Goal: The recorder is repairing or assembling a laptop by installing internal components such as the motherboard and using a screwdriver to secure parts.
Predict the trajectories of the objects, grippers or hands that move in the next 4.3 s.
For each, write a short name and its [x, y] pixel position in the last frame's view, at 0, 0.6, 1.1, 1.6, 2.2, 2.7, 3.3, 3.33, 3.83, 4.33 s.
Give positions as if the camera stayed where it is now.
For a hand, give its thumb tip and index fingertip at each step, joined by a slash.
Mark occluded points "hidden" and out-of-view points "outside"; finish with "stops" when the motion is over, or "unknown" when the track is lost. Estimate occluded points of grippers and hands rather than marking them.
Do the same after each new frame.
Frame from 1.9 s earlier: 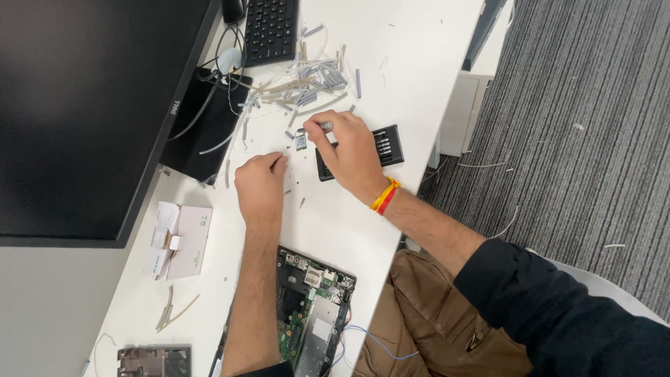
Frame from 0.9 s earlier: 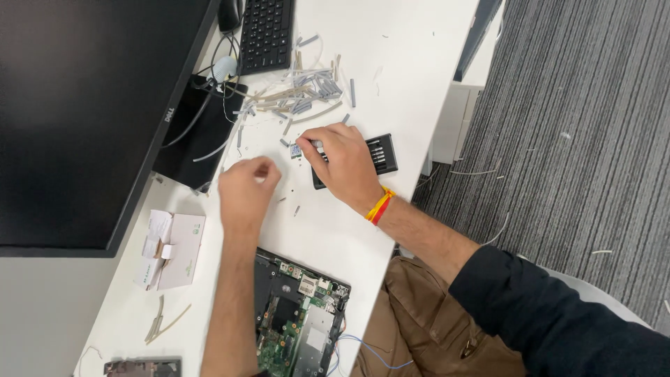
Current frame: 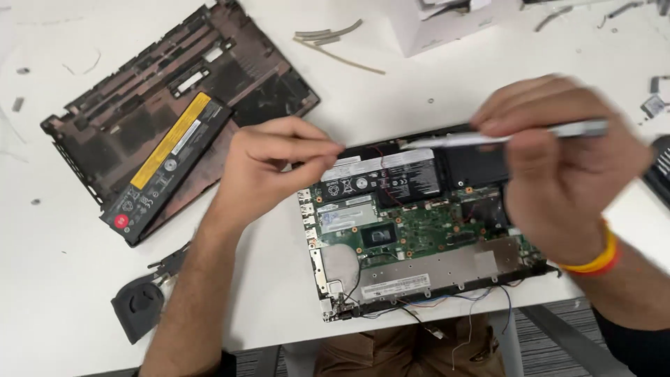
silver precision screwdriver: [513, 137] [382, 148] [385, 157] [381, 158] [382, 156] [442, 167] [383, 217] [384, 217] [388, 215] [416, 248]
left hand: [325, 160]/[333, 144] [312, 148]/[290, 125] [311, 151]/[287, 124] [317, 158]/[297, 130] [314, 155]/[302, 117] [309, 154]/[301, 119] [327, 191]/[331, 142] [327, 191]/[331, 142] [292, 158]/[305, 145] [325, 261]/[323, 258]
right hand: [557, 118]/[533, 109] [379, 158]/[386, 142] [384, 177]/[383, 155] [374, 183]/[377, 155] [376, 175]/[381, 150] [404, 176]/[395, 159] [347, 204]/[337, 181] [346, 204]/[336, 183] [349, 196]/[353, 184] [379, 206]/[377, 199]

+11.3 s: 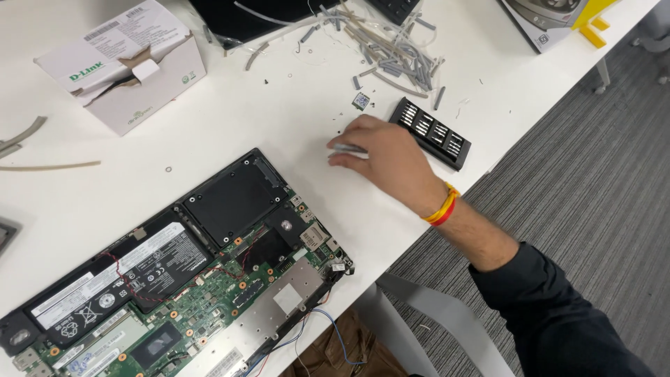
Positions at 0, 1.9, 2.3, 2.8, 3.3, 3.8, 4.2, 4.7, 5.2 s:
silver precision screwdriver: [352, 149] [397, 108] [66, 330] [50, 359] [67, 358] [57, 358] [59, 352] [61, 354] [49, 344]
right hand: [336, 158]/[337, 146] [365, 109]/[365, 102] [46, 354]/[40, 350] outside/[26, 375] outside/[40, 371] outside/[34, 369] [53, 374]/[34, 364] outside/[35, 371] [39, 367]/[31, 354]

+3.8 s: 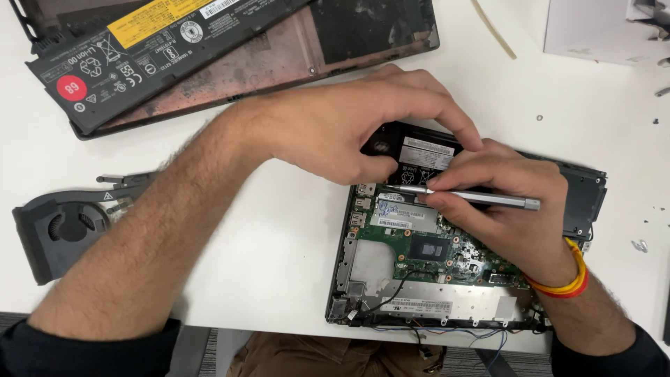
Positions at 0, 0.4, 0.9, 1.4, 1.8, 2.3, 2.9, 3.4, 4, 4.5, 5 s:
silver precision screwdriver: [463, 196] [467, 193] [462, 194] [479, 184] [466, 187] [465, 188] [462, 197] [454, 162] hidden hidden hidden
left hand: [387, 158]/[468, 137] [378, 166]/[468, 140] [388, 175]/[469, 137] [394, 180]/[483, 108] [390, 172]/[477, 102] [393, 168]/[471, 109] [386, 164]/[464, 116] [628, 135]/[586, 70] [477, 160]/[483, 142] [571, 201]/[629, 183] [483, 156]/[492, 154]
right hand: [430, 199]/[438, 181] [432, 194]/[440, 178] [427, 198]/[434, 181] [447, 186]/[451, 170] [431, 194]/[438, 173] [428, 197]/[435, 174] [415, 203]/[427, 176] [388, 170]/[412, 148] [389, 158]/[391, 122] [422, 189]/[417, 118] [409, 176]/[424, 149]

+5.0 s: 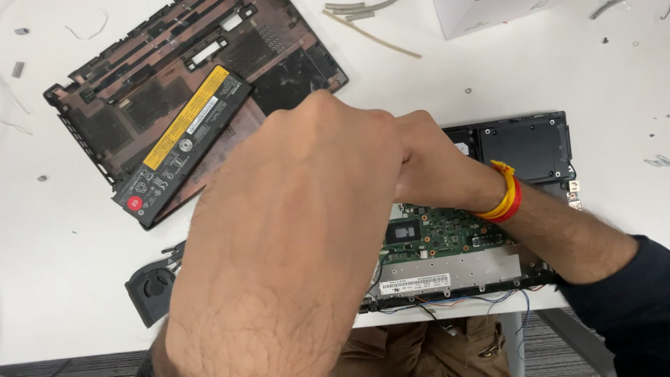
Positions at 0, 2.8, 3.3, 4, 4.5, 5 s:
right hand: [359, 193]/[360, 169] [378, 193]/[358, 146] [368, 184]/[351, 137] [369, 176]/[370, 142] [377, 179]/[372, 105] [372, 187]/[360, 133]

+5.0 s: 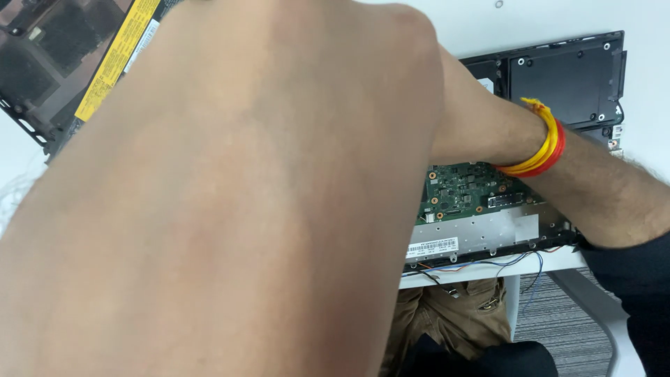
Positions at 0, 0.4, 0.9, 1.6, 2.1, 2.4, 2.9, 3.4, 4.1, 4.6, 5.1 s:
left hand: [287, 144]/[279, 149] [297, 144]/[305, 126] [303, 158]/[328, 147] [319, 181]/[351, 156] [299, 169]/[308, 138] [325, 275]/[328, 256] [339, 313]/[349, 306] [347, 176]/[360, 172] [334, 176]/[341, 161] [385, 172]/[393, 141] [363, 139]/[352, 114]
right hand: [367, 151]/[354, 80] [357, 145]/[348, 80] [362, 155]/[341, 85] [368, 157]/[349, 85] [369, 141]/[363, 89] [387, 142]/[353, 83] [403, 137]/[379, 103] [379, 172]/[366, 154] [372, 160]/[374, 151] [381, 175]/[366, 162] [376, 170]/[374, 149]

